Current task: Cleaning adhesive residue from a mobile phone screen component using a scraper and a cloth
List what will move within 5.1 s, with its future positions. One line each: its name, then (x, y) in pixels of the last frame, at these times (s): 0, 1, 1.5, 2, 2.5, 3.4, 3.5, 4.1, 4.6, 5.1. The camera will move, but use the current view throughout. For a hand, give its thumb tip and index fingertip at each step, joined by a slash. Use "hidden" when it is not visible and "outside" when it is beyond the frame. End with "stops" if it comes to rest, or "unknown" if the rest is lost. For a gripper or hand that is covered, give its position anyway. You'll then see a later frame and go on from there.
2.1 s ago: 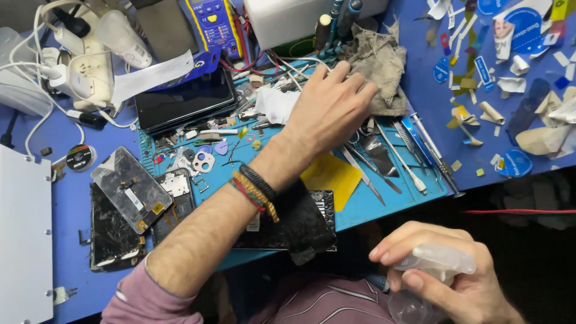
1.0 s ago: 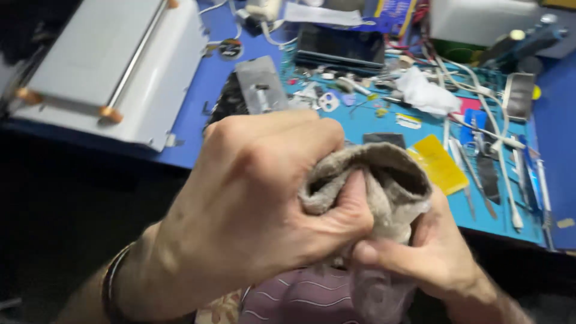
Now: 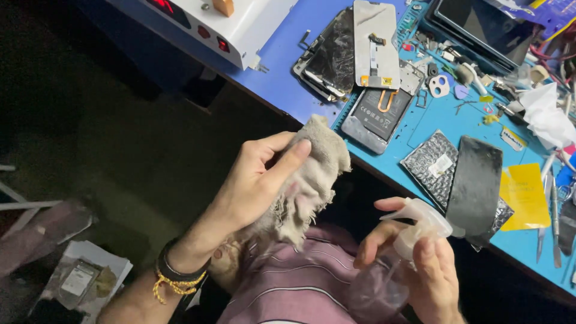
grey cleaning cloth: (306, 180) (302, 169) (311, 150) (303, 138) (318, 144) (526, 309) (529, 311) (507, 281) (518, 289) (545, 282)
clear spray bottle: (394, 265) (348, 220) (383, 174) outside outside hidden hidden hidden hidden hidden
black phone screen panel: (475, 189) (475, 189) (475, 189) (475, 189) (475, 189) (475, 189) (475, 189) (480, 194) (500, 213) (489, 220)
left hand: (308, 146)/(320, 157) (296, 137)/(265, 175) (297, 124)/(261, 159) (281, 118)/(282, 146) (291, 123)/(298, 137) (499, 296)/(490, 295) (476, 281)/(472, 282) (470, 238)/(461, 255) (529, 203)/(495, 200) (548, 111)/(508, 70)
right hand: (420, 242)/(372, 204) (359, 211)/(329, 199) (403, 168)/(357, 175) outside outside outside/(550, 309) outside (494, 261)/(502, 261) (491, 278)/(518, 290) (505, 275)/(534, 284)

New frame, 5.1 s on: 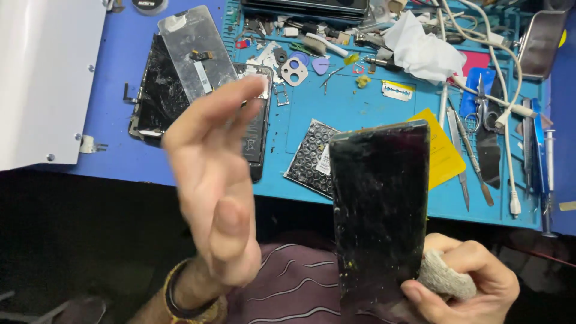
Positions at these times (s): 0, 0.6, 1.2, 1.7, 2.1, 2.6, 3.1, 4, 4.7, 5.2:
grey cleaning cloth: (445, 274) (473, 238) (337, 190) (314, 166) (307, 154) (296, 176) (301, 174) (304, 181) (298, 151) (290, 138)
black phone screen panel: (380, 216) (339, 177) (325, 152) (320, 134) (307, 131) (299, 136) (307, 132) (314, 144) (311, 168) (299, 183)
left hand: (239, 189)/(243, 103) (294, 133)/(338, 77) (291, 133)/(314, 71) (282, 130)/(309, 80) (270, 123)/(292, 68) (254, 120)/(276, 60) (253, 122)/(275, 50) (273, 122)/(299, 62) (266, 121)/(297, 67) (254, 127)/(290, 70)
right hand: (404, 280)/(436, 279) (464, 237)/(455, 220) (330, 206)/(320, 187) (318, 194)/(308, 175) (318, 171)/(296, 156) (312, 195)/(288, 177) (318, 204)/(291, 177) (330, 196)/(297, 167) (307, 168)/(294, 144) (296, 152)/(299, 137)

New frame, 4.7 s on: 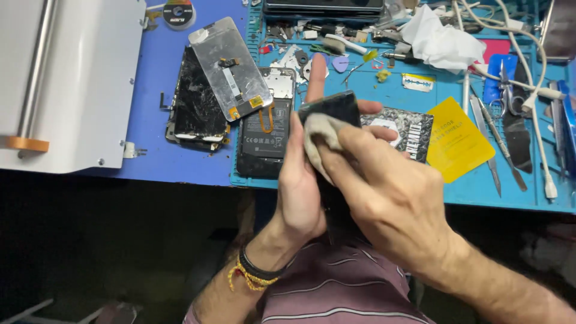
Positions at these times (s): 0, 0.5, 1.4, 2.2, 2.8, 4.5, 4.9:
grey cleaning cloth: (324, 140) (318, 126) (338, 106) (337, 144) (330, 129) (532, 108) (548, 130)
black phone screen panel: (335, 157) (324, 173) (328, 157) (311, 127) (309, 125) (341, 165) (341, 180)
left hand: (295, 112)/(318, 62) (284, 118)/(312, 65) (288, 109)/(324, 54) (285, 131)/(350, 87) (282, 137)/(347, 95) (308, 125)/(365, 113) (330, 150)/(373, 151)
right hand: (334, 155)/(320, 133) (324, 138)/(325, 125) (353, 124)/(336, 104) (347, 149)/(334, 129) (333, 142)/(321, 121) (533, 128)/(551, 92) (390, 164)/(401, 99)

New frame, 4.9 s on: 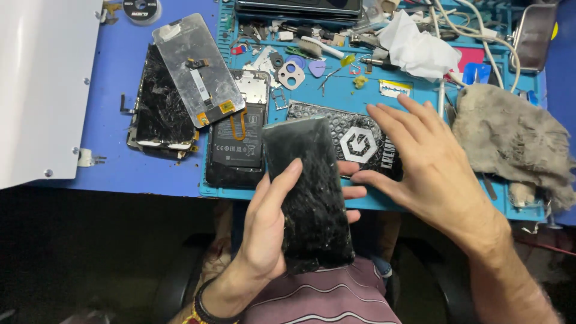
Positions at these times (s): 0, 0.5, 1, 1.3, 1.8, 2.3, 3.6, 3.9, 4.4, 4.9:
black phone screen panel: (309, 193) (320, 191) (354, 185) (357, 184) (339, 179) (341, 171) (328, 162) (324, 164) (330, 165) (338, 166)
black bubble wrap pouch: (353, 142) (368, 156) (378, 162) (372, 164) stops
small yellowish adhesive ball: (359, 82) (359, 82) (359, 82) (359, 82) (359, 88) (392, 128) (423, 109) (430, 102) (367, 159) (370, 162)
left hand: (297, 163)/(343, 163) (290, 168)/(347, 156) (347, 195)/(348, 161) (355, 219)/(341, 165) (322, 224)/(336, 207) (346, 212)/(356, 203) (329, 200)/(344, 192) (317, 194)/(343, 180) (315, 198)/(337, 176) (357, 244)/(340, 164)
right hand: (361, 175)/(372, 109) (389, 158)/(386, 119) (399, 186)/(399, 161) (399, 103)/(398, 100) (362, 85)/(361, 80) (399, 120)/(404, 123) (440, 98)/(427, 101) (441, 102)/(437, 94) (374, 158)/(374, 154) (375, 160)/(377, 159)

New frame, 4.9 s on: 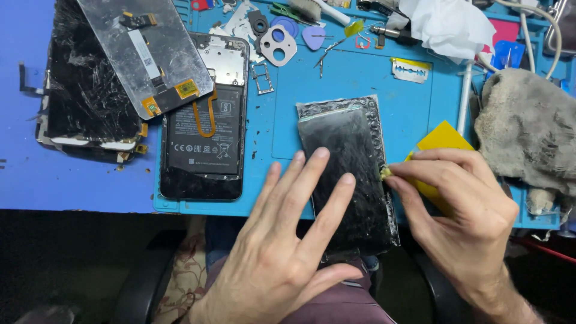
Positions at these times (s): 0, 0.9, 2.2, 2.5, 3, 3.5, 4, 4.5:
black phone screen panel: (344, 178) (347, 171) (332, 138) (333, 134) stops
small yellowish adhesive ball: (386, 173) (411, 163) (352, 122) (351, 111) (355, 111) (355, 112) (348, 110) (338, 111)
left hand: (366, 277)/(351, 181) (398, 276)/(368, 179) (339, 178)/(353, 158) (342, 181)/(355, 159) (346, 179)/(359, 150) (345, 178)/(359, 152) stops
right hand: (392, 170)/(395, 168) (409, 165)/(427, 149) (359, 179)/(363, 132) (356, 169)/(362, 114) (364, 160)/(362, 116) (368, 152)/(362, 113) (367, 138)/(358, 103) (355, 144)/(349, 106)

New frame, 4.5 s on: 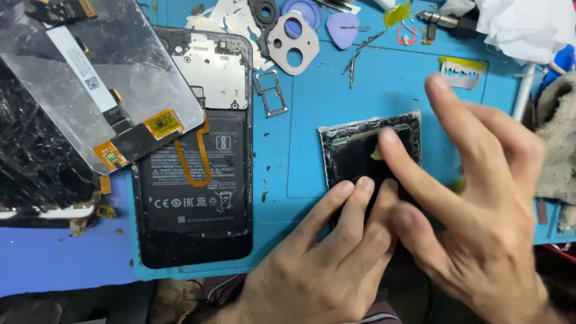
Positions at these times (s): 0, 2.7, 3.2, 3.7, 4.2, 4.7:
black phone screen panel: (367, 176) hidden (392, 194) (380, 191) (377, 186) (379, 185)
small yellowish adhesive ball: (377, 153) hidden hidden (403, 141) (399, 141) hidden
right hand: (400, 199)/(385, 138) (403, 209)/(377, 164) (440, 178)/(431, 147) (428, 146)/(419, 142) (438, 213)/(402, 133) (445, 198)/(392, 136)

